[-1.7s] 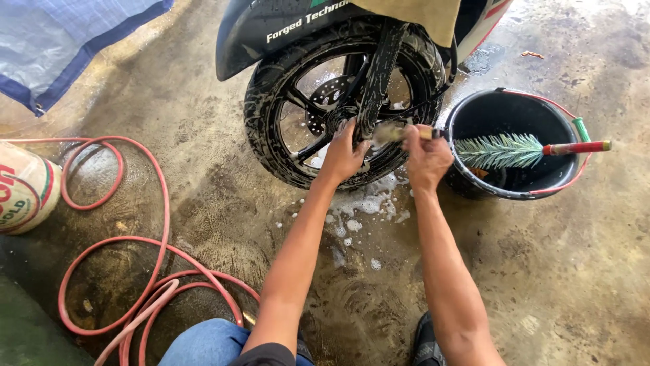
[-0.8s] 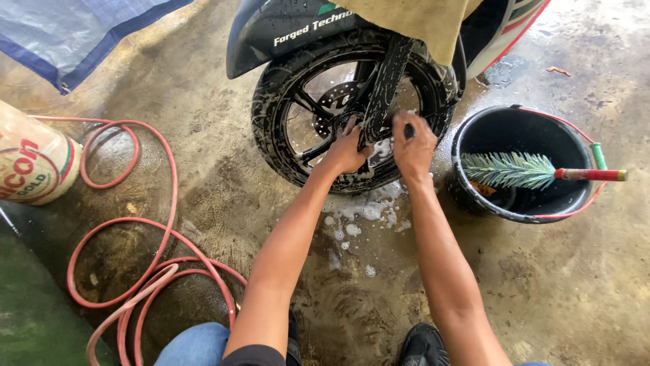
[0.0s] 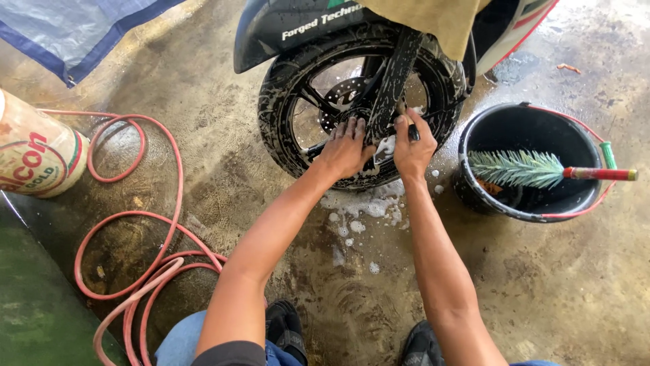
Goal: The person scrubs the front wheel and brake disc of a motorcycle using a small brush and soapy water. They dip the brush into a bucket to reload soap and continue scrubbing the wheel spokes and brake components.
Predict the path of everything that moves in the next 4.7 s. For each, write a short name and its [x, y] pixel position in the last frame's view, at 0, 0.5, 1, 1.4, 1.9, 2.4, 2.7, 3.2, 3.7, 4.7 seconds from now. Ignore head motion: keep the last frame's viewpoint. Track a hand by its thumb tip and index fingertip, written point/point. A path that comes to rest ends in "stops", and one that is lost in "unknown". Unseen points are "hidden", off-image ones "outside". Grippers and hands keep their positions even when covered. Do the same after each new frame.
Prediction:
small wooden-handled paintbrush: [408, 122] [406, 114] [412, 117] [409, 117] [400, 122] [414, 115] [412, 119] [413, 112] [413, 113] [416, 107]
left hand: [375, 145]/[361, 119] [372, 146]/[360, 104] [381, 149]/[364, 113] stops
right hand: [401, 116]/[406, 111] [397, 112]/[395, 104] [406, 115]/[405, 107] [402, 115]/[399, 107] [396, 120]/[396, 112] [407, 120]/[406, 113] [406, 118]/[404, 112] [409, 111]/[403, 107] [408, 111]/[402, 107] [415, 119]/[411, 110]

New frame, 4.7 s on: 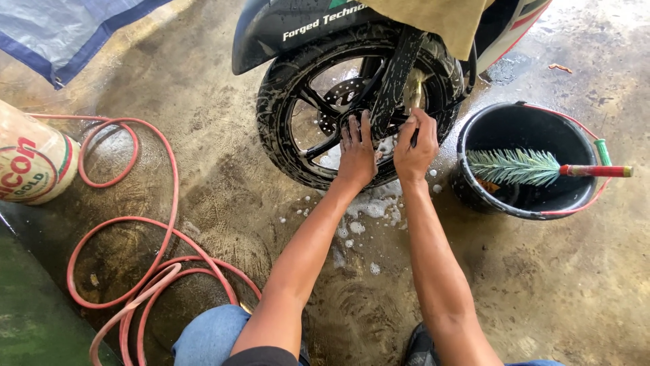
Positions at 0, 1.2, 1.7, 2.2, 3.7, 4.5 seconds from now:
small wooden-handled paintbrush: [415, 107] [405, 117] [430, 132] [552, 168] hidden [260, 233]
black bucket with red handle: [525, 161] [525, 161] [525, 161] [525, 161] [383, 216] [270, 219]
black motorcycle front wheel: [360, 106] [360, 106] [360, 106] [360, 106] [360, 106] [378, 109]
left hand: [380, 151]/[362, 114] [380, 149]/[362, 114] [391, 145]/[386, 116] [469, 196]/[488, 177] [328, 217]/[324, 172] [209, 206]/[208, 184]
right hand: [414, 118]/[410, 110] [404, 120]/[398, 116] [425, 130]/[412, 127] [532, 165]/[528, 165] [433, 214]/[426, 196] [278, 129]/[300, 102]

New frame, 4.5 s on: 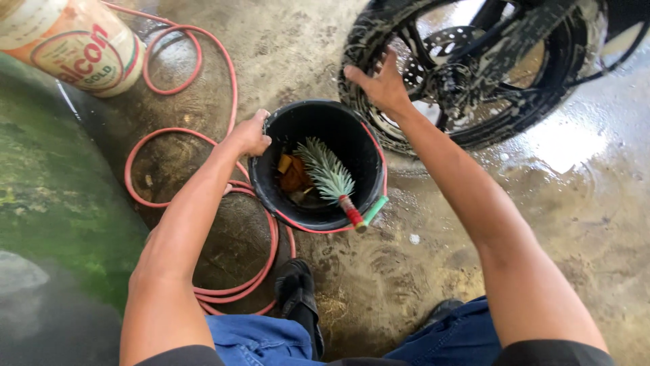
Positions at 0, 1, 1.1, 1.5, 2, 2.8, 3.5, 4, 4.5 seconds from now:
black bucket with red handle: [316, 166] [323, 169] [329, 175] [356, 193] [390, 189] [405, 179] [403, 160] [399, 144] [396, 142]
black motorcycle front wheel: [467, 66] [470, 96] [468, 106] [484, 113] [523, 103] [527, 111] stops
left hand: [261, 139]/[263, 117] [289, 134]/[293, 117] [298, 136]/[303, 120] [328, 148]/[334, 135] [355, 147]/[364, 126] [366, 138]/[372, 124] [367, 126]/[370, 115] [353, 112]/[346, 106] [335, 137]/[343, 118]
right hand: [346, 71]/[377, 43] [403, 109]/[415, 88] [418, 122]/[431, 99] [473, 179]/[466, 154] [570, 204]/[534, 170] [489, 170]/[483, 146] [438, 196]/[420, 173] [416, 184]/[419, 178] [358, 143]/[365, 121]

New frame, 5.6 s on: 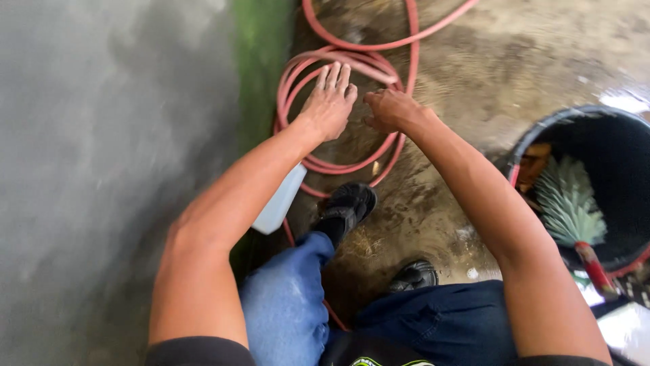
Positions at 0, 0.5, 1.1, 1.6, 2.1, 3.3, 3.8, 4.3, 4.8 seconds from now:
white plastic jug: [278, 199] [295, 165] [428, 88] outside outside outside outside outside outside
orange-brown wash rag: [531, 168] [531, 168] [531, 168] [531, 168] [531, 168] [531, 168] [531, 168] [532, 177] [546, 180]
left hand: [342, 119]/[350, 87] [319, 154]/[311, 119] [425, 105]/[439, 52] outside/[597, 33] [628, 140]/outside outside outside outside outside
right hand: [369, 122]/[375, 108] [328, 133]/[338, 120] [454, 105]/[457, 79] [631, 93]/[638, 88] [642, 165]/[648, 158] outside outside [528, 191]/[544, 161] [558, 192]/[552, 197]

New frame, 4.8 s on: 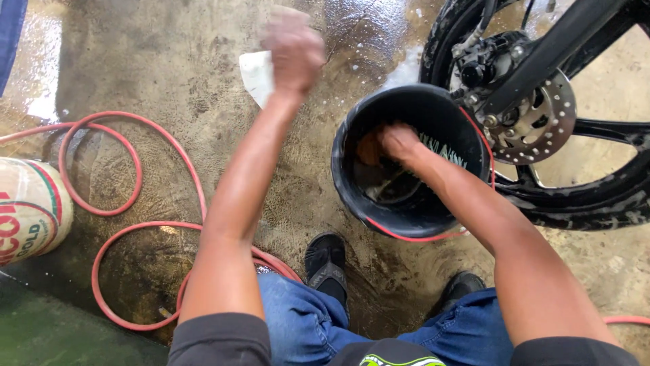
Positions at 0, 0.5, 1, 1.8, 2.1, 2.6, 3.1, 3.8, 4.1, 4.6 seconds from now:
small wooden-handled paintbrush: [386, 185] hidden hidden hidden hidden hidden hidden [515, 125] [529, 154] [510, 141]
black bucket with red handle: [410, 162] [410, 162] [410, 162] [410, 162] [410, 162] [410, 162] [410, 162] [410, 162] [410, 162] [385, 118]
green bristle brush with red handle: [443, 158] [443, 158] [443, 158] [443, 158] [387, 171] [406, 144] [414, 158] [423, 162] [423, 162] [414, 111]
orange-brown wash rag: [372, 148] [379, 116] [479, 72] [527, 90] [400, 129] [345, 136] [361, 154] [374, 150] [374, 150] hidden
left hand: [304, 35]/[298, 23] [363, 102]/[361, 101] [482, 10]/[483, 56] [538, 37]/[520, 33] [392, 113]/[395, 115] [364, 151]/[360, 150] [379, 167]/[374, 161] [474, 115]/[482, 109] [478, 151]/[465, 143] [414, 124]/[419, 110]
right hand: [385, 140]/[389, 143] [387, 117]/[393, 110] [488, 43]/[487, 41] [475, 165]/[473, 157] [370, 196]/[374, 188] [418, 161]/[424, 152] [411, 157]/[413, 132] [523, 146]/[536, 125] [518, 147]/[525, 127] [507, 132]/[512, 120]

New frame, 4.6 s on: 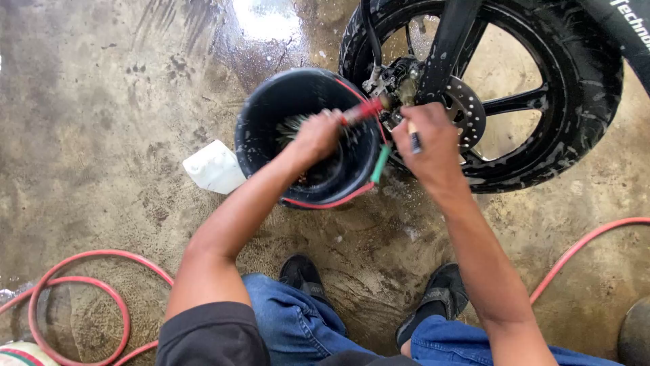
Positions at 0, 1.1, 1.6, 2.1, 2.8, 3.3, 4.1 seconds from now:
small wooden-handled paintbrush: [411, 122] [404, 138] [426, 140] [452, 134] [422, 147] [422, 142] [435, 132]
green bristle brush with red handle: [330, 124] [295, 111] stops
left hand: [336, 133]/[335, 120] [407, 79]/[384, 74] [387, 76]/[373, 76] [394, 70]/[385, 71] [409, 82]/[416, 79] [411, 88]/[422, 83] [402, 79]/[397, 88]
right hand: [403, 119]/[402, 109] [398, 133]/[402, 125] [416, 127]/[424, 129] [446, 124]/[445, 125] [409, 136]/[411, 127] [420, 133]/[421, 129] [431, 125]/[431, 116]

